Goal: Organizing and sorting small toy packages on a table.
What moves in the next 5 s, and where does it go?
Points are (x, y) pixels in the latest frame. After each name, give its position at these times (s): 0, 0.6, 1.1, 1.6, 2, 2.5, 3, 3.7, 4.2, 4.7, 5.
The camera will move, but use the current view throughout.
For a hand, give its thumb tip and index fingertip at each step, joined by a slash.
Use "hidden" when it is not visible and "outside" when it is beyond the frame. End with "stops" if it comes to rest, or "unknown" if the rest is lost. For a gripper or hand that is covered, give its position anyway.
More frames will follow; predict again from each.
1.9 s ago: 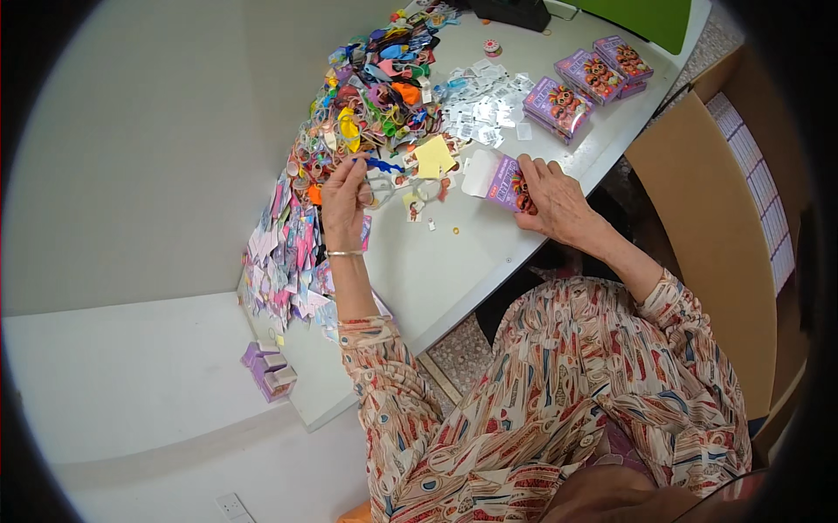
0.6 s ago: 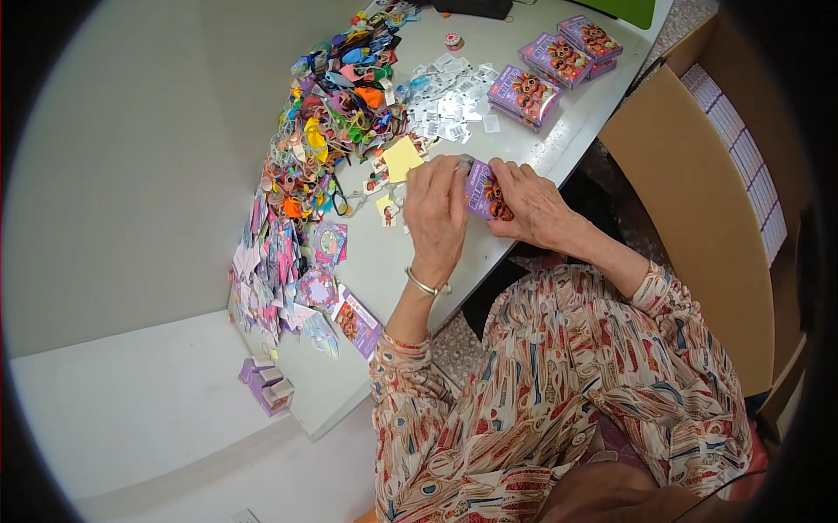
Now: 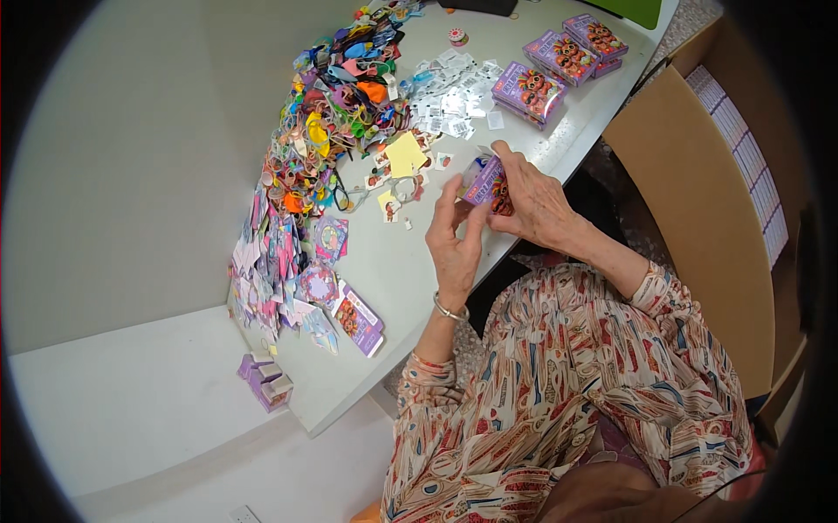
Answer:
purple toy box: (488, 184) (493, 193) (498, 185) (491, 186) (494, 191) (501, 195) (505, 192) (523, 144) stops
purple toy box: (356, 319) (356, 319) (356, 319) (356, 319) (356, 319) (356, 319) (356, 319) (353, 315) (356, 302) (414, 231) (432, 229)
left hand: (484, 210)/(460, 176) (483, 204)/(473, 172) (492, 202)/(476, 168) (482, 186)/(474, 168) (467, 186)/(462, 168) (482, 210)/(476, 180) (485, 205)/(478, 189) (373, 308)/(353, 309) (364, 307)/(335, 306) (418, 254)/(413, 249) (429, 251)/(420, 238)
right hand: (493, 216)/(498, 146) (506, 218)/(491, 157) (501, 220)/(498, 149) (496, 216)/(491, 149) (498, 217)/(493, 155) (499, 218)/(497, 157) (503, 213)/(497, 154) (499, 216)/(483, 171) (464, 266)/(450, 226) (426, 257)/(438, 191) (452, 263)/(450, 194)

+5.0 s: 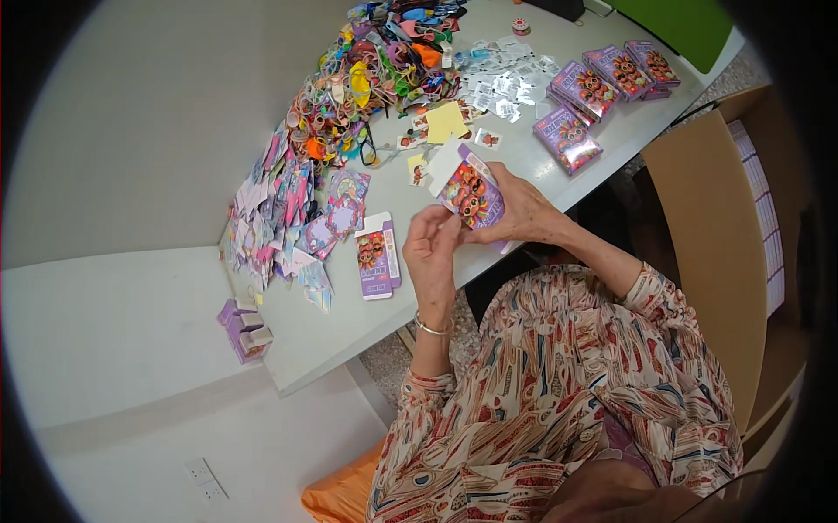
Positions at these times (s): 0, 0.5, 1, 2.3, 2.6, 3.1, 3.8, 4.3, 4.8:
purple toy box: (471, 195) (495, 212) (509, 216) (516, 222) (488, 209) (527, 203) (526, 199) (515, 193) (515, 190)
left hand: (455, 220)/(448, 206) (477, 227)/(469, 200) (502, 242)/(478, 184) (483, 230)/(480, 201) (451, 213)/(452, 197) (424, 177)/(411, 171) (420, 172)/(409, 167) (411, 165)/(406, 162) (419, 168)/(414, 158)
right hand: (473, 238)/(484, 171) (499, 245)/(488, 216) (512, 249)/(501, 223) (516, 253)/(513, 225) (529, 242)/(510, 174) (517, 236)/(529, 172) (520, 233)/(537, 184) (515, 228)/(532, 182) (516, 225)/(531, 181)

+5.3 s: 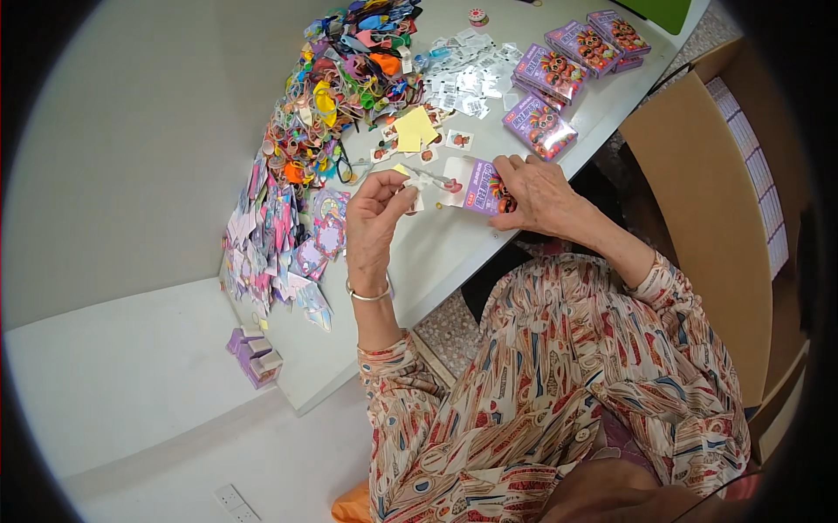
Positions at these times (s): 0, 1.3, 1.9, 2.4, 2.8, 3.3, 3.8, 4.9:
purple toy box: (491, 190) (518, 189) (523, 188) (495, 178) (495, 170) (493, 177) (504, 183) (488, 165)
pink and purple patterned card: (330, 207) (330, 207) (330, 207) (330, 207) (330, 207) (331, 201) (301, 194) hidden
left hand: (414, 190)/(409, 180) (460, 127)/(454, 118) (473, 108)/(471, 100) (438, 139)/(435, 134) (425, 170)/(418, 156) (349, 206)/(337, 210) (287, 207)/(286, 211) (468, 189)/(470, 159)
right hand: (498, 223)/(506, 174) (508, 222)/(526, 155) (515, 221)/(534, 150) (492, 205)/(509, 155) (487, 199)/(503, 143) (484, 207)/(500, 148) (487, 210)/(505, 145) (480, 204)/(491, 145)

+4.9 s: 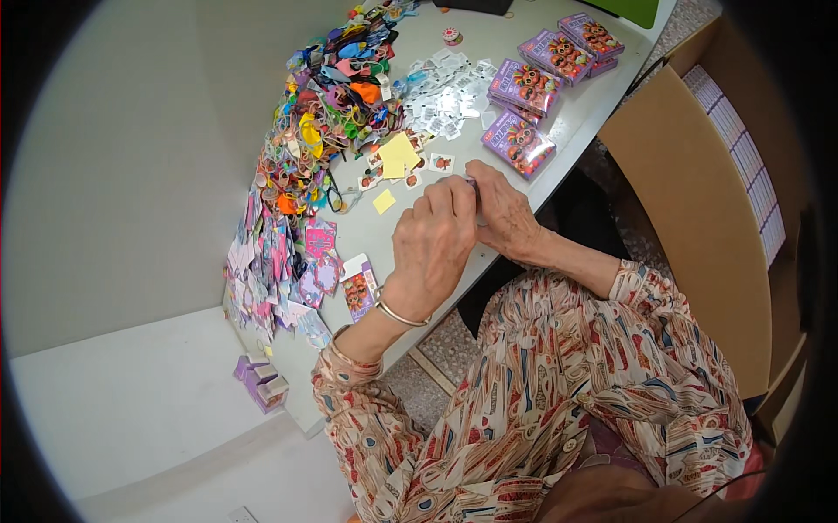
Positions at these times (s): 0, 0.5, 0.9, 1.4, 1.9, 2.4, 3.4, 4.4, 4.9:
purple toy box: (471, 186) (468, 192) (467, 190) (482, 208) (485, 223) (485, 226) (529, 306) (508, 139) (514, 139)
pink and purple patterned card: hidden hidden (458, 181) (472, 189) (465, 213) hidden hidden hidden hidden
left hand: (450, 213)/(449, 185) (448, 223)/(447, 191) (455, 216)/(437, 193) (457, 207)/(455, 183) (464, 231)/(459, 210) (467, 230)/(464, 213) (502, 289)/(508, 275) (482, 139)/(474, 131) (533, 170)/(492, 119)
right hand: (467, 224)/(472, 166) (464, 219)/(474, 162) (468, 216)/(478, 150) (476, 175)/(489, 179) (483, 204)/(495, 203) (496, 226)/(489, 202) (537, 287)/(534, 278) (554, 172)/(563, 159) (550, 163)/(550, 151)

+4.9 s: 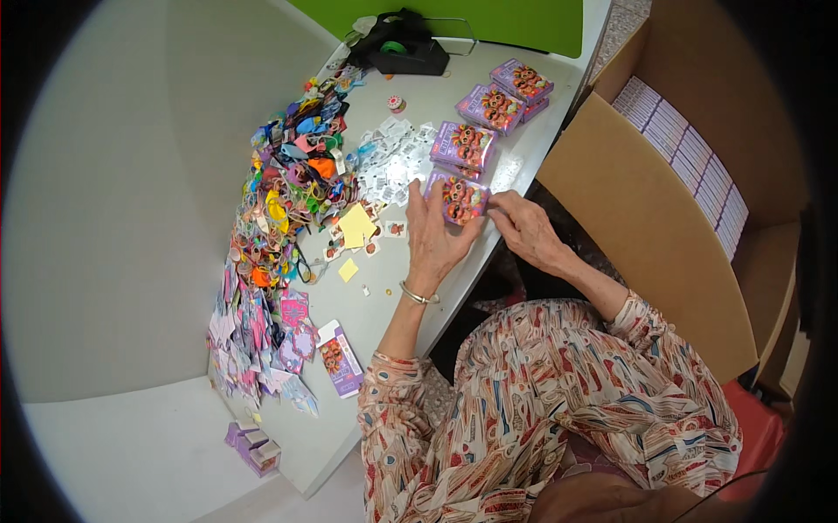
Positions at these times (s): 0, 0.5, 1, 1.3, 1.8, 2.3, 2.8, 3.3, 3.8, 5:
purple toy box: (458, 197) (452, 182) (459, 161) stops
purple toy box: (338, 360) (338, 360) (338, 360) (338, 360) (338, 360) (338, 360) (338, 360) (340, 354) (344, 328) (388, 291)
left hand: (480, 222)/(437, 181) (458, 216)/(434, 166) (469, 200)/(438, 148) (484, 254)/(465, 216) (502, 295)/(490, 269) (504, 303)/(491, 278) (503, 307)/(490, 284) (366, 356)/(329, 352) (370, 336)/(328, 331) (388, 314)/(370, 302)
right hand: (495, 213)/(493, 202) (483, 223)/(484, 203) (489, 212)/(491, 196) (520, 119)/(527, 100) (476, 121)/(499, 97) (471, 148)/(486, 108) (471, 208)/(466, 157) (448, 267)/(421, 227) (402, 334)/(401, 301) (410, 322)/(410, 270)

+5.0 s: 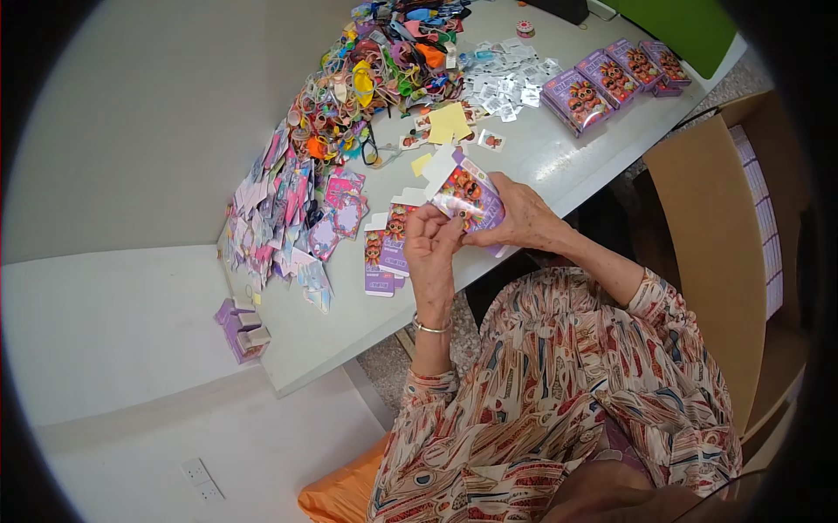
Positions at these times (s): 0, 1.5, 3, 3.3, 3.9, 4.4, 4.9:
purple toy box: (467, 197) (499, 206) (531, 211) (528, 201) (558, 240) (518, 215) (526, 217)
left hand: (457, 222)/(440, 204) (464, 220)/(441, 192) (511, 223)/(511, 176) (508, 213)/(500, 166) (569, 198)/(573, 178) (506, 212)/(502, 194) (483, 214)/(486, 203)
right hand: (474, 240)/(489, 188) (506, 224)/(497, 200) (528, 243)/(522, 211) (517, 232)/(516, 198) (514, 214)/(514, 202) (511, 240)/(504, 212) (519, 251)/(516, 217)

